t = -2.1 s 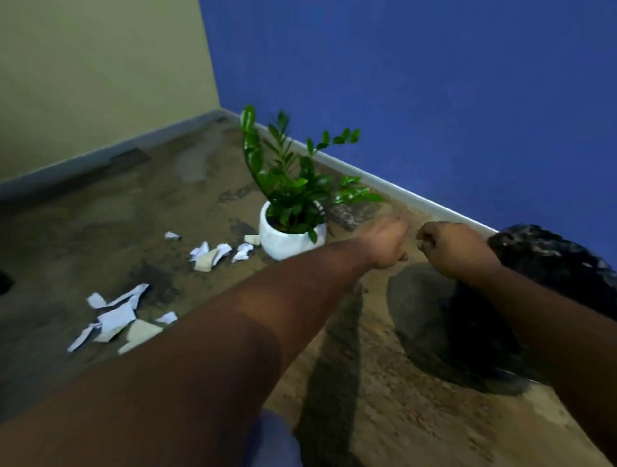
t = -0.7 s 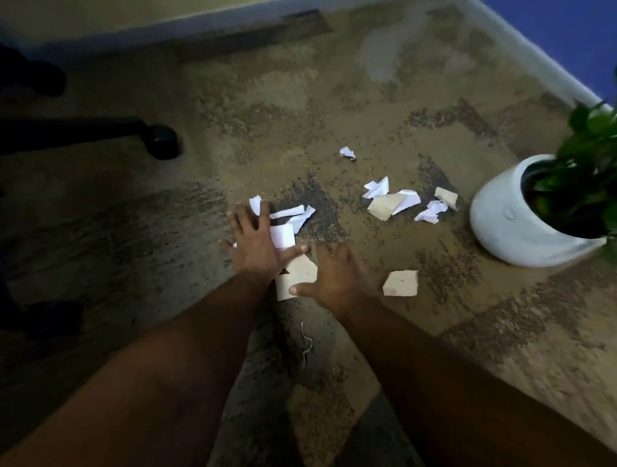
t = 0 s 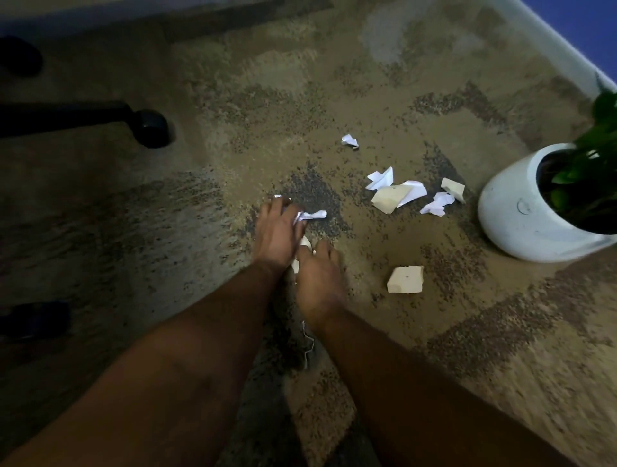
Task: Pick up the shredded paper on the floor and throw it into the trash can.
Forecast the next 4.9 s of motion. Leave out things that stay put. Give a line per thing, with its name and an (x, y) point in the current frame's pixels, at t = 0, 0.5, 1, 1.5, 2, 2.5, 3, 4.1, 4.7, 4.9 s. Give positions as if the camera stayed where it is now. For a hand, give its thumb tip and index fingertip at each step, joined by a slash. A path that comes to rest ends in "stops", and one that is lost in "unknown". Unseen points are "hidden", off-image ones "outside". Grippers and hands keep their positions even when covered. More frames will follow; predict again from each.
bunch of white paper scraps: (301, 217) (301, 214) (434, 221) outside outside outside outside hidden hidden hidden
bunch of beige paper scraps: (301, 252) (336, 270) (465, 271) outside outside outside hidden hidden hidden hidden
flat beige paper piece: (406, 279) (406, 279) (406, 279) (406, 279) (406, 279) (406, 279) (406, 279) (406, 279) (392, 286) (391, 292)
left hand: (303, 220)/(301, 209) (297, 216)/(295, 222) (420, 226)/(410, 229) outside outside outside outside (382, 298)/(378, 263) (315, 361)/(352, 295) (307, 342)/(351, 308)
right hand: (302, 268)/(301, 247) (349, 278)/(349, 272) (480, 282)/(480, 271) outside outside outside outside (440, 295)/(430, 270) (400, 302)/(392, 271) (399, 301)/(394, 277)

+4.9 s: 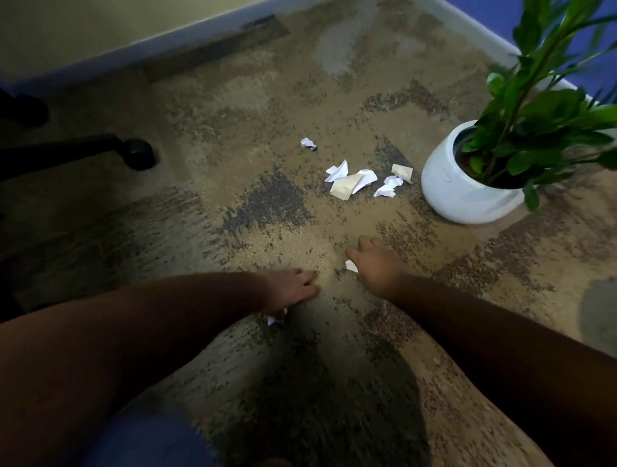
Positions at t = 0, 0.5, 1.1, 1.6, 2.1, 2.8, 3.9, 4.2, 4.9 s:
flat beige paper piece: (352, 266) (367, 264) (489, 261) outside outside hidden hidden hidden hidden
thin paper strips: (274, 318) (312, 298) (507, 276) hidden hidden hidden hidden hidden hidden
bunch of white and beige paper scraps: (348, 181) (348, 181) (348, 181) (348, 181) (348, 181) hidden (362, 178) (364, 182) (311, 158)
small white and beige paper scraps: (393, 181) (393, 181) (393, 181) (393, 181) (393, 181) hidden (391, 182) (391, 182) (380, 189)
small crumpled white paper: (308, 143) (308, 143) (308, 143) (308, 143) (308, 143) (308, 143) (308, 143) (308, 143) (326, 149)
left hand: (280, 314)/(317, 283) (318, 287)/(321, 289) (477, 245)/(483, 245) outside outside outside (369, 186)/(358, 158) (369, 189)/(359, 161) (319, 148)/(312, 135)
right hand: (357, 271)/(351, 252) (375, 268)/(368, 262) (495, 274)/(480, 257) outside outside outside (380, 188)/(380, 182) (376, 187)/(385, 170) (380, 186)/(377, 188)

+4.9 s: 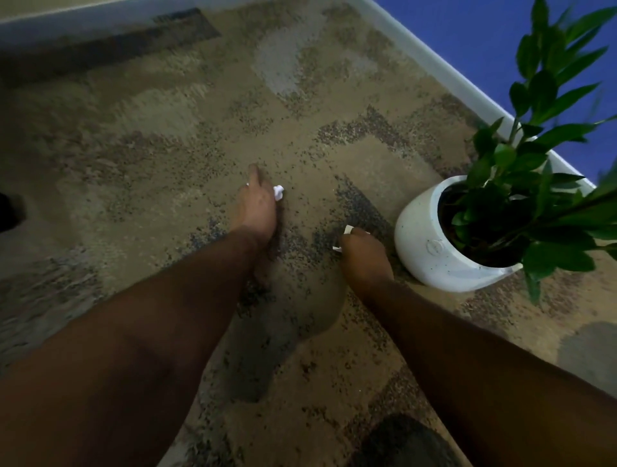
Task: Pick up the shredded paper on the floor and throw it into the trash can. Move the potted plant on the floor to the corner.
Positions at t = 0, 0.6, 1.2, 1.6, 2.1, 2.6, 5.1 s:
bunch of white and beige paper scraps: (258, 202) (306, 233) (465, 341) outside outside outside hidden
small white and beige paper scraps: (344, 239) (355, 279) (491, 349) outside outside outside hidden
small crumpled white paper: (278, 193) (313, 231) (467, 335) outside outside outside hidden
left hand: (269, 196)/(260, 177) (313, 232)/(304, 233) (479, 349)/(455, 338) outside outside outside (443, 213)/(415, 223)
right hand: (349, 246)/(345, 246) (359, 284)/(358, 280) (519, 360)/(506, 351) outside outside outside (514, 248)/(495, 246)

